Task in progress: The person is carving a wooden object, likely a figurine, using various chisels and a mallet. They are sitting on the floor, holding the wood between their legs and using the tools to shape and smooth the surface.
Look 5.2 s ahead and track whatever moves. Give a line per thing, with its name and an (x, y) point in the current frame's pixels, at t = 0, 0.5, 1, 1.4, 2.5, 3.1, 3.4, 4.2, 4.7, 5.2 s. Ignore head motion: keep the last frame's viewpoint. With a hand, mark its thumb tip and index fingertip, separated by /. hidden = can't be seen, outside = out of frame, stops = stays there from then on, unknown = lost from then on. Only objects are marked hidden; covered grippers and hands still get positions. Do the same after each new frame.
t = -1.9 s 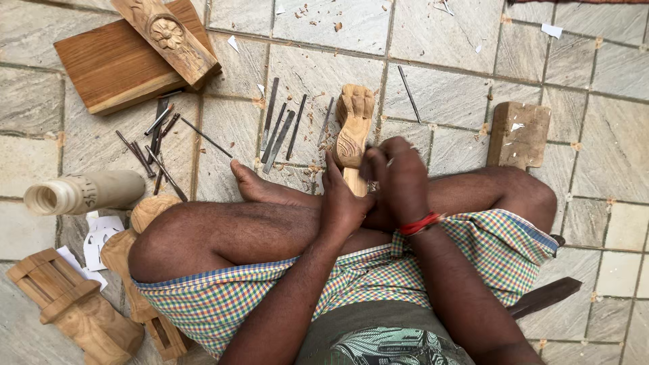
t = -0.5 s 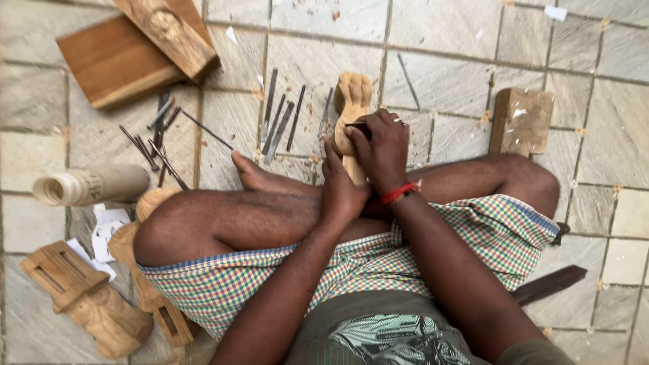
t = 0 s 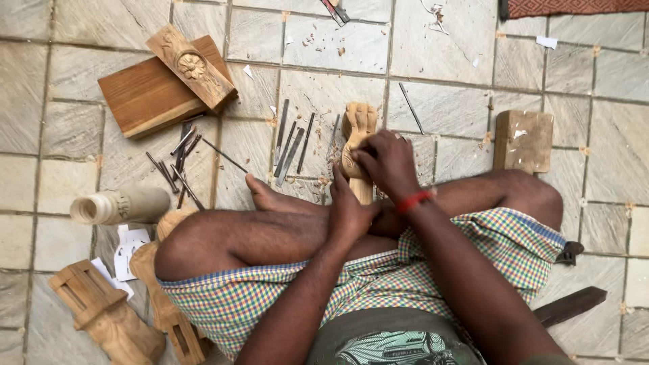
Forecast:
carved wooden paw-shaped leg: (356, 148) (356, 146) (357, 139) (353, 140) (346, 137) (345, 119) (350, 132) (341, 144) (320, 136) (323, 128)
dark piece of sandpaper: (360, 151) (363, 146) (367, 147) (357, 155) (351, 155) (337, 147) (352, 151) (410, 132) (374, 136) (335, 139)
left hand: (387, 199)/(329, 159) (377, 201)/(329, 159) (378, 197)/(330, 157) (369, 186)/(329, 156) (371, 190)/(324, 153) (367, 183)/(336, 156) (366, 180)/(330, 158) (305, 181)/(307, 143) (282, 167)/(297, 131) (284, 162)/(299, 125)
right hand: (352, 147)/(361, 144) (354, 152)/(360, 145) (358, 151)/(366, 148) (350, 154)/(358, 151) (343, 157)/(351, 151) (331, 155)/(340, 146) (339, 159)/(354, 148) (415, 125)/(416, 121) (345, 136)/(344, 135) (345, 144)/(338, 143)

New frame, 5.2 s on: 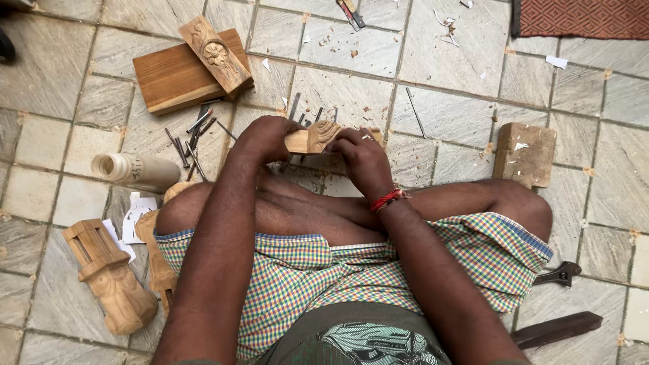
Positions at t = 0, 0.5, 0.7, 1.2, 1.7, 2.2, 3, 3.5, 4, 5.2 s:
carved wooden paw-shaped leg: (324, 137) (339, 103) (343, 95) (354, 106) (343, 103) (328, 112) (351, 103) (351, 104) (351, 97) (336, 104)
dark piece of sandpaper: (333, 146) (448, 118) (438, 124) (405, 130) (427, 133) (431, 137) (439, 145) (434, 148) (448, 137) (443, 121)
left hand: (285, 163)/(303, 132) (313, 95)/(321, 90) (322, 81)/(326, 78) (354, 114)/(362, 74) (332, 68)/(344, 24) (318, 103)/(305, 52) (361, 101)/(345, 38) (362, 95)/(343, 36) (357, 90)/(333, 30) (333, 97)/(298, 54)
right hand: (342, 152)/(335, 150) (441, 125)/(446, 116) (443, 119)/(448, 112) (407, 125)/(412, 119) (428, 128)/(434, 116) (445, 129)/(453, 122) (457, 124)/(459, 116) (438, 126)/(439, 119) (401, 142)/(405, 134) (427, 130)/(440, 130)

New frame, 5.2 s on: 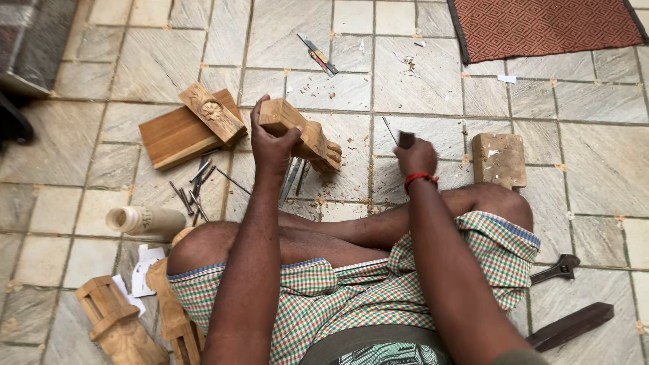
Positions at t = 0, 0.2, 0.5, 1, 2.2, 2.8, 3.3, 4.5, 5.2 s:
dark piece of sandpaper: (406, 140) (352, 153) (335, 179) (343, 197) (335, 164) (330, 159) (341, 165) hidden (330, 157)
left hand: (300, 130)/(264, 97) (297, 126)/(264, 87) (298, 125)/(268, 85) (296, 123)/(267, 82) (307, 118)/(273, 80) (305, 121)/(273, 81) (299, 122)/(268, 82) stops
right hand: (393, 150)/(405, 148) (349, 161)/(354, 154) (335, 164)/(337, 161) (337, 187)/(350, 182) (330, 161)/(336, 162) (328, 163)/(332, 164) (339, 163)/(341, 164) (329, 166)/(331, 165) (330, 155)/(334, 153)

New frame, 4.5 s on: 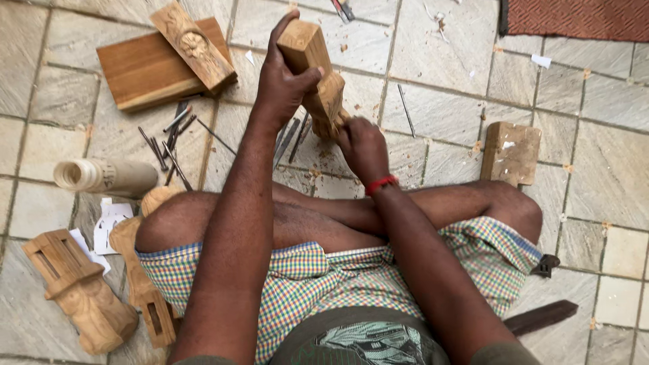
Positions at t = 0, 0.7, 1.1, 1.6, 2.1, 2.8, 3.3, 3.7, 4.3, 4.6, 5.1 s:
carved wooden paw-shaped leg: (319, 86) (322, 90) (323, 87) (321, 93) (319, 90) (317, 96) (313, 90) (323, 100) (327, 100) (324, 102) (323, 93)
dark piece of sandpaper: hidden (345, 123) (353, 122) (346, 123) (340, 124) (350, 136) (354, 140) (338, 141) hidden hidden hidden
left hand: (320, 79)/(292, 19) (324, 80)/(295, 17) (325, 79)/(299, 17) (328, 77)/(303, 12) (322, 82)/(300, 20) (320, 82)/(291, 19) (316, 73)/(275, 18) (328, 79)/(292, 36) (330, 80)/(292, 41) (332, 76)/(290, 36) (329, 75)/(286, 41)
right hand: (343, 134)/(345, 133) (346, 121)/(351, 119) (354, 127)/(357, 125) (353, 144)/(353, 146) (344, 128)/(342, 129) (349, 135)/(354, 135) (353, 140)/(356, 144) (334, 145)/(342, 144) (335, 146)/(345, 147) (340, 151)/(344, 150) (323, 146)/(329, 146)

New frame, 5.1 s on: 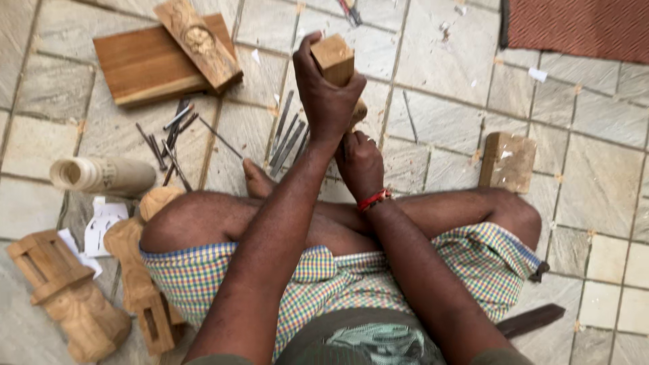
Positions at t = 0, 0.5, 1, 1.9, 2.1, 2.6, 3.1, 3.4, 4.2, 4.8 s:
carved wooden paw-shaped leg: (346, 93) (344, 97) (324, 111) (417, 153) (440, 166) (432, 250) (392, 243) (392, 254) (400, 248) (398, 245)
dark piece of sandpaper: hidden hidden (407, 147) (492, 137) (520, 145) (471, 174) hidden hidden hidden hidden
left hand: (352, 76)/(313, 40) (346, 74)/(306, 38) (296, 70)/(280, 74) (366, 212)/(360, 171) (364, 200)/(376, 185) (394, 202)/(423, 198) (383, 177)/(400, 170) (388, 186)/(397, 174) (393, 190)/(400, 179) (387, 184)/(404, 183)
right hand: (339, 147)/(345, 147) (338, 145)/(345, 144) (421, 136)/(412, 136) (510, 126)/(497, 112) (542, 133)/(530, 122) (477, 167)/(465, 168) (438, 192)/(434, 162) (438, 181)/(428, 165) (433, 173)/(435, 146) (436, 182)/(415, 174)

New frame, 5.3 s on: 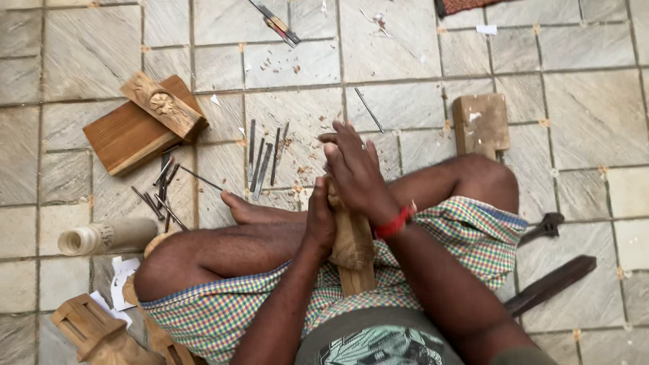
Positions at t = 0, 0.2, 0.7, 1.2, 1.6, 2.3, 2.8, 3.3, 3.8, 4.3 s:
carved wooden paw-shaped leg: (352, 238) (346, 242) (352, 249) (353, 235) (351, 246) (347, 236) (339, 237) (336, 236) (341, 237) (343, 233)
dark piece of sandpaper: hidden hidden hidden (376, 161) (374, 168) (369, 180) (346, 201) (346, 208) (352, 210) (398, 166)
left hand: (317, 183)/(345, 177) (313, 178)/(343, 169) (316, 186)/(338, 176) (315, 184)/(350, 184) (320, 181)/(345, 175) (305, 189)/(333, 175) (298, 189)/(327, 178) (295, 188)/(327, 179) (303, 188)/(336, 182) (309, 190)/(336, 184)
right hand: (335, 165)/(326, 153) (333, 165)/(327, 148) (321, 177)/(323, 155) (382, 142)/(354, 145) (325, 172)/(331, 144) (372, 181)/(370, 157) (353, 201)/(343, 197) (346, 205)/(341, 200) (347, 204)/(345, 200) (397, 162)/(399, 150)

